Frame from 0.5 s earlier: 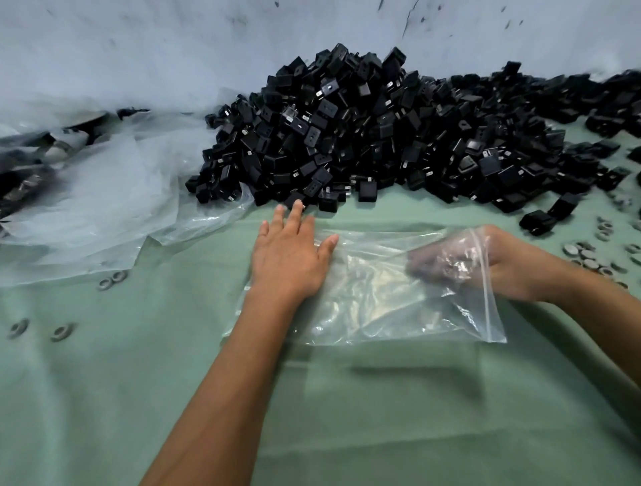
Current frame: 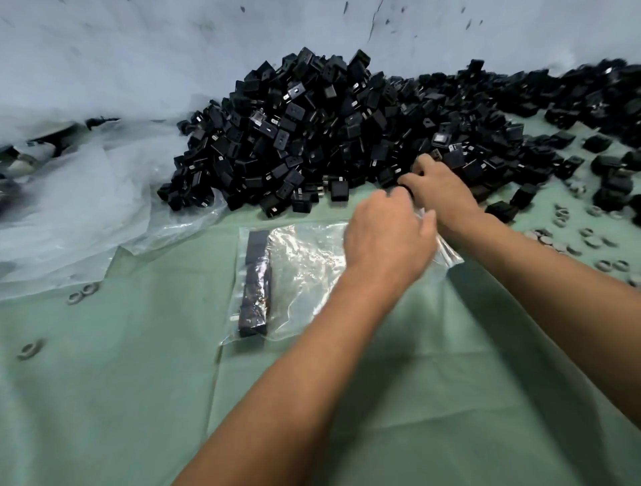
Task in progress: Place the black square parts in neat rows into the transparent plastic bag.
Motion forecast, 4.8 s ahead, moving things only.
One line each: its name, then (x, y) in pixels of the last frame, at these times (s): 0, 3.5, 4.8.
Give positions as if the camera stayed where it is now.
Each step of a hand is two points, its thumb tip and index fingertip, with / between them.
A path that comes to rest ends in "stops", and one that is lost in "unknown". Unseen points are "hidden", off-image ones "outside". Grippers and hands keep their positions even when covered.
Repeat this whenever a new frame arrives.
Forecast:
transparent zip bag: (325, 281) (364, 299) (345, 284)
black square plug adapter: hidden (264, 324) (276, 331)
left hand: (431, 209)/(401, 212) (258, 211)/(269, 216) (234, 201)/(251, 228)
right hand: (409, 193)/(407, 183) (273, 326)/(268, 311) (374, 194)/(360, 186)

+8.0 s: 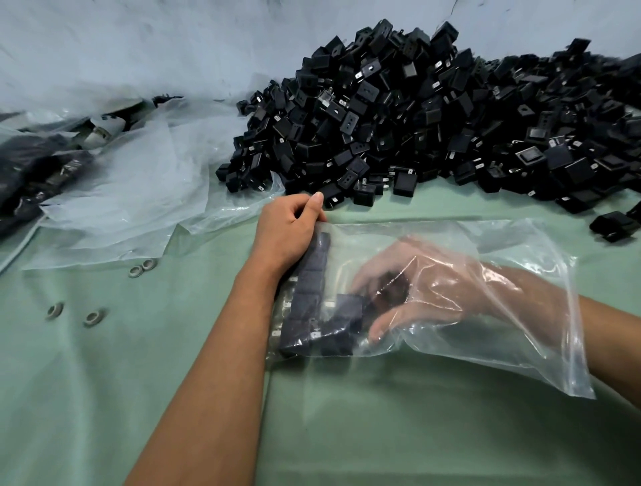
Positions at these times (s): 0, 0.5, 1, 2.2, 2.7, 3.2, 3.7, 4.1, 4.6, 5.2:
transparent zip bag: (436, 296) (433, 299) (432, 300) (410, 297) (389, 289) (403, 289) (413, 289) (412, 292) (418, 291) (423, 295)
black square plug adapter: (349, 309) (335, 307) stops
black square plug adapter: (613, 225) (613, 225) (613, 225) (613, 225) (586, 228) (510, 274) (380, 278) (346, 273) (337, 280) (336, 283)
left hand: (318, 192)/(324, 222) (318, 192)/(322, 223) (316, 189)/(324, 219) (318, 200)/(321, 223) (306, 200)/(312, 222) (310, 199)/(314, 222) (314, 200)/(320, 223) stops
right hand: (360, 354)/(336, 311) (349, 334)/(331, 301) (338, 335)/(320, 297) (523, 276)/(502, 276) (581, 242)/(565, 226) (492, 259)/(473, 263) (382, 275)/(368, 273) (338, 259)/(337, 268) (335, 270)/(331, 278) (387, 284)/(367, 263)

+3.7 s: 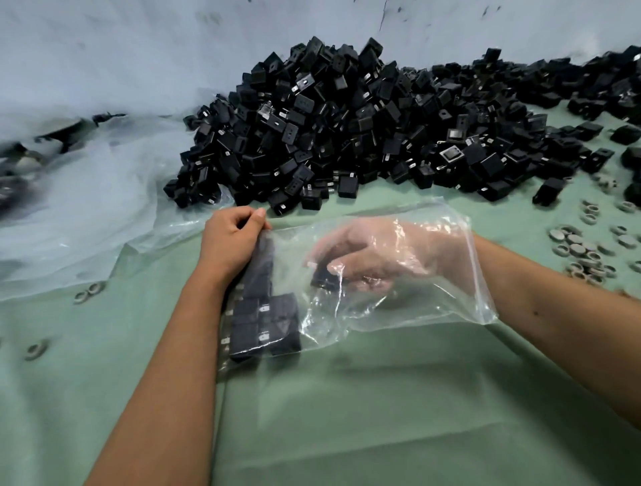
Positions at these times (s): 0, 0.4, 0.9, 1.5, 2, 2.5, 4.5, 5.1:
transparent zip bag: (359, 283) (359, 286) (362, 284) (368, 287) (360, 287) (346, 293) (380, 288) (373, 280)
black square plug adapter: (327, 276) (295, 275) (281, 282) (286, 285) stops
black square plug adapter: (311, 200) (311, 200) (311, 200) (311, 200) (311, 200) (309, 197) (322, 266) (299, 263)
left hand: (261, 209)/(268, 230) (262, 209)/(270, 228) (262, 208)/(270, 229) (265, 212)/(267, 235) (263, 209)/(268, 232) (256, 207)/(267, 225) (328, 172)/(330, 176) (261, 204)/(275, 216)
right hand: (327, 273)/(314, 272) (286, 262)/(286, 271) (279, 272)/(274, 280) (332, 281)/(314, 263) (460, 171)/(451, 176) (304, 210)/(310, 188) (320, 274)/(310, 247) (301, 259)/(301, 274)

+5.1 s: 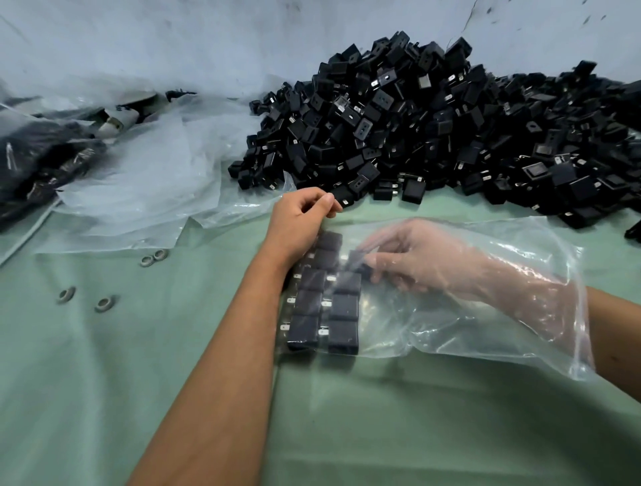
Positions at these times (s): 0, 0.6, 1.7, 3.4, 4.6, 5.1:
transparent zip bag: (436, 293) (434, 292) (425, 303) (436, 299) (423, 302) (425, 303)
black square plug adapter: (359, 263) (346, 261) stops
black square plug adapter: (344, 196) (344, 196) (357, 187) (402, 285) (384, 264) (373, 253)
left hand: (327, 197)/(339, 211) (325, 196)/(339, 216) (339, 201)/(341, 185) (456, 198)/(470, 170) (343, 203)/(346, 218) (344, 204)/(346, 219)
right hand: (365, 259)/(367, 274) (349, 256)/(356, 272) (489, 188)/(467, 189) (412, 291)/(402, 275) (417, 285)/(395, 265) unknown

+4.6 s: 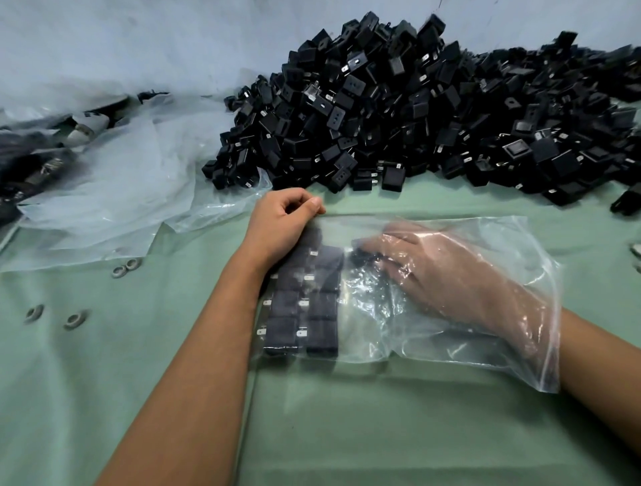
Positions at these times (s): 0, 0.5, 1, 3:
transparent zip bag: (409, 293) (410, 293) (421, 295) (412, 289)
black square plug adapter: (365, 257) (353, 246) (342, 236) (325, 234)
left hand: (319, 197)/(324, 212) (319, 197)/(324, 213) (314, 193)/(322, 213) (291, 196)/(309, 210)

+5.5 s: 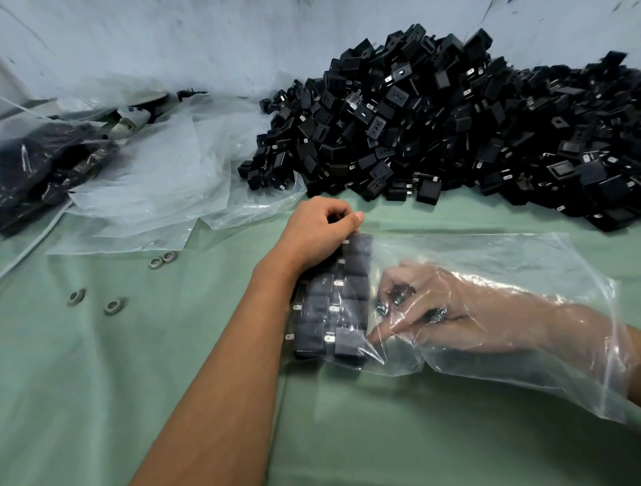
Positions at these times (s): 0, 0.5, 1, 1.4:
left hand: (360, 213)/(352, 235) (364, 210)/(355, 234) (365, 210)/(356, 235) (404, 222)/(378, 207)

